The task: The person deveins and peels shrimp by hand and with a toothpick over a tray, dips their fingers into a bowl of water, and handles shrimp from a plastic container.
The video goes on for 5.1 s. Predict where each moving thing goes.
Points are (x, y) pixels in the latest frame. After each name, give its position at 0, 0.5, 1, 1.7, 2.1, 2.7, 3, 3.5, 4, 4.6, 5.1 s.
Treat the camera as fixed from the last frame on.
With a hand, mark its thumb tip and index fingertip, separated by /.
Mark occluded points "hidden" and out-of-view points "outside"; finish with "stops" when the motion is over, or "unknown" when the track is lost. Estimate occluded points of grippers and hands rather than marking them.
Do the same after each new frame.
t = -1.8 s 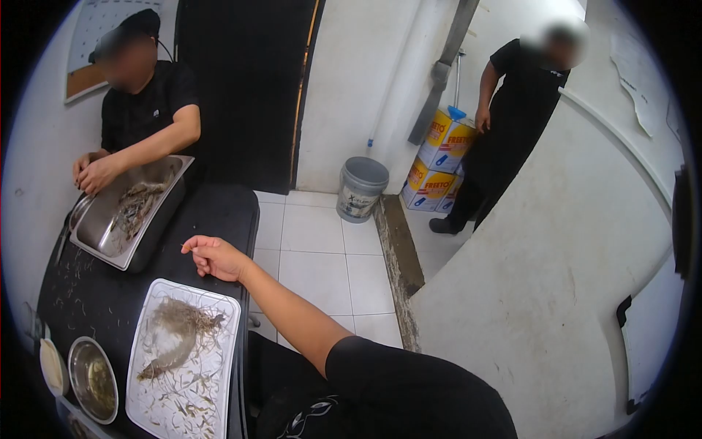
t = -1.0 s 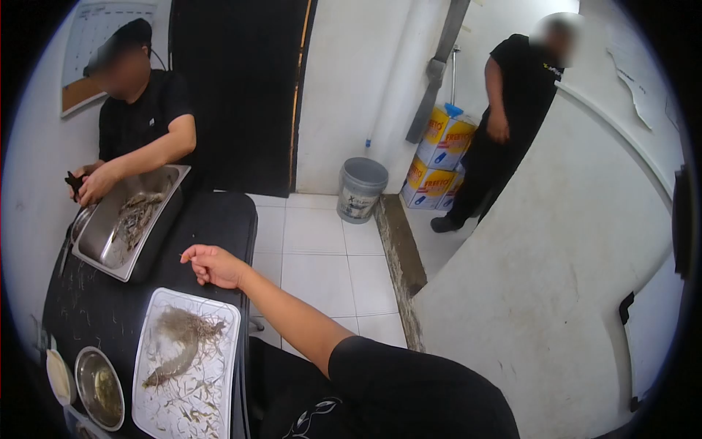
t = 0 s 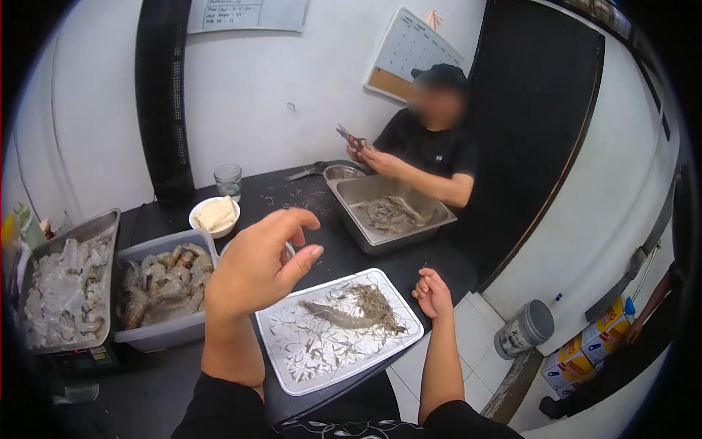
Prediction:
left hand: (313, 253)/(308, 229) (350, 294)/(353, 261) (345, 295)/(348, 260) (381, 337)/(394, 305) (385, 345)/(386, 327) (381, 331)/(390, 303) (336, 284)/(341, 242) (331, 290)/(345, 257) (328, 282)/(343, 251) (308, 276)/(323, 242) (295, 272)/(312, 237)

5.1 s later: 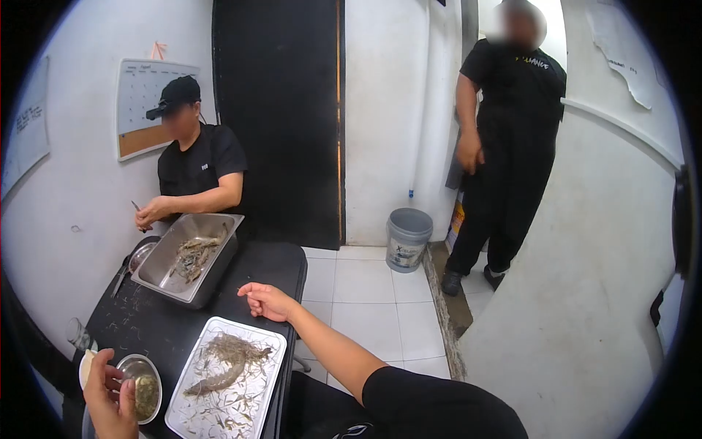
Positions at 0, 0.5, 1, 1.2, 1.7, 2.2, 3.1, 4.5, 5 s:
left hand: (126, 389)/(109, 355) (125, 383)/(109, 351) (126, 382)/(110, 350) (127, 382)/(111, 350) (130, 381)/(116, 350) (132, 379)/(119, 348) (161, 398)/(140, 362) (167, 390)/(144, 361) (171, 390)/(146, 358)

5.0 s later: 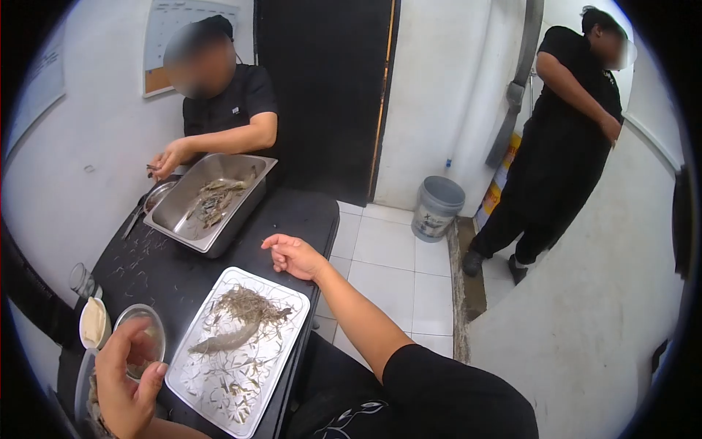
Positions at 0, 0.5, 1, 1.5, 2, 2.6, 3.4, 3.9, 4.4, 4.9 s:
grey-brown raw shrimp: (227, 341) (227, 341) (227, 341) (227, 341) (227, 341) (227, 341) (227, 341) (227, 341) (218, 352) (160, 377)
dark grey raw shrimp: (160, 168) (160, 168) (160, 168) (160, 168) (160, 168) (160, 168) (160, 168) (160, 168) (160, 168) (270, 325)
left hand: (170, 369)/(144, 325) (208, 399)/(115, 284) (214, 356)/(168, 264) (220, 335)/(191, 264) (217, 343)/(189, 268) (237, 386)/(230, 308) (187, 365)/(170, 304) (173, 337)/(172, 322) (208, 360)/(210, 347) (251, 335)/(246, 321)

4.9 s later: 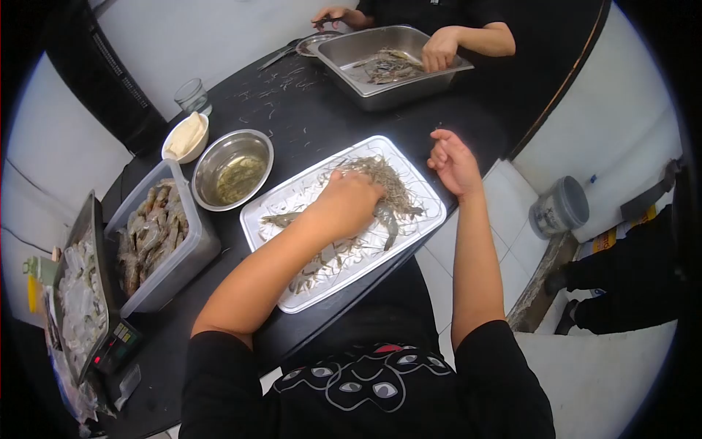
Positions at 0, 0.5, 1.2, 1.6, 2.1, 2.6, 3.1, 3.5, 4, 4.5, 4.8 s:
dark grey raw shrimp: (385, 214) (370, 199) (316, 189) (298, 207) (297, 222) (293, 224) (293, 223) (307, 222) (302, 217) stops
thin wooden toothpick: hidden hidden hidden (328, 199) (325, 209) (318, 211) (317, 206) (323, 200) (330, 192) (338, 185) (340, 179)
left hand: (370, 215)/(373, 198) (358, 212)/(357, 192) (347, 198)/(322, 193) (343, 203)/(333, 188) (346, 215)/(329, 209) (347, 208)/(323, 211) (344, 206)/(322, 208) (340, 211)/(330, 204) (341, 205)/(330, 201) (351, 211)/(337, 207) (352, 213)/(336, 209)
right hand: (443, 141)/(434, 134) (442, 139)/(434, 133) (352, 189)/(343, 174) (337, 206)/(331, 191) (365, 234)/(338, 210) (350, 240)/(325, 215) (347, 233)/(323, 204) (347, 211)/(330, 192) (339, 203)/(327, 190) (356, 184)/(341, 171) (358, 178)/(343, 167)

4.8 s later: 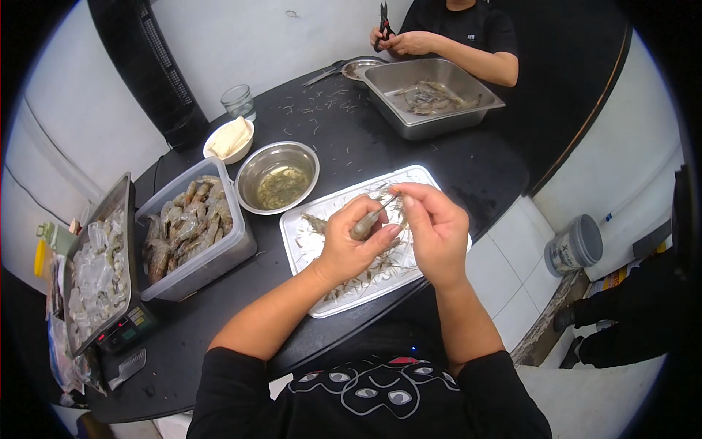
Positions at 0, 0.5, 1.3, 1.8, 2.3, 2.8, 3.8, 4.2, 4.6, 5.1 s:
dark grey raw shrimp: (365, 225) (367, 220) (374, 214) (377, 215) (371, 212) (159, 207) (176, 236) stops
thin wooden toothpick: (394, 199) (394, 196) (398, 198) (401, 199) (418, 192) (358, 167) (270, 159) (281, 170) (283, 174) (290, 172)
left hand: (397, 230)/(382, 225) (394, 224)/(385, 213) (369, 216)/(372, 219) (368, 219)/(373, 220) (363, 210)/(368, 215) (171, 184)/(163, 204) (149, 169)/(145, 167) (152, 168)/(149, 167) (157, 165)/(154, 164) (159, 166)/(158, 165)
right hand: (410, 200)/(398, 188) (410, 194)/(398, 184) (415, 194)/(399, 186) (421, 194)/(404, 189) (430, 190)/(412, 186) (370, 167)/(353, 167) (287, 156)/(282, 160) (291, 166)/(289, 166) (295, 169)/(292, 169) (296, 162)/(295, 162)

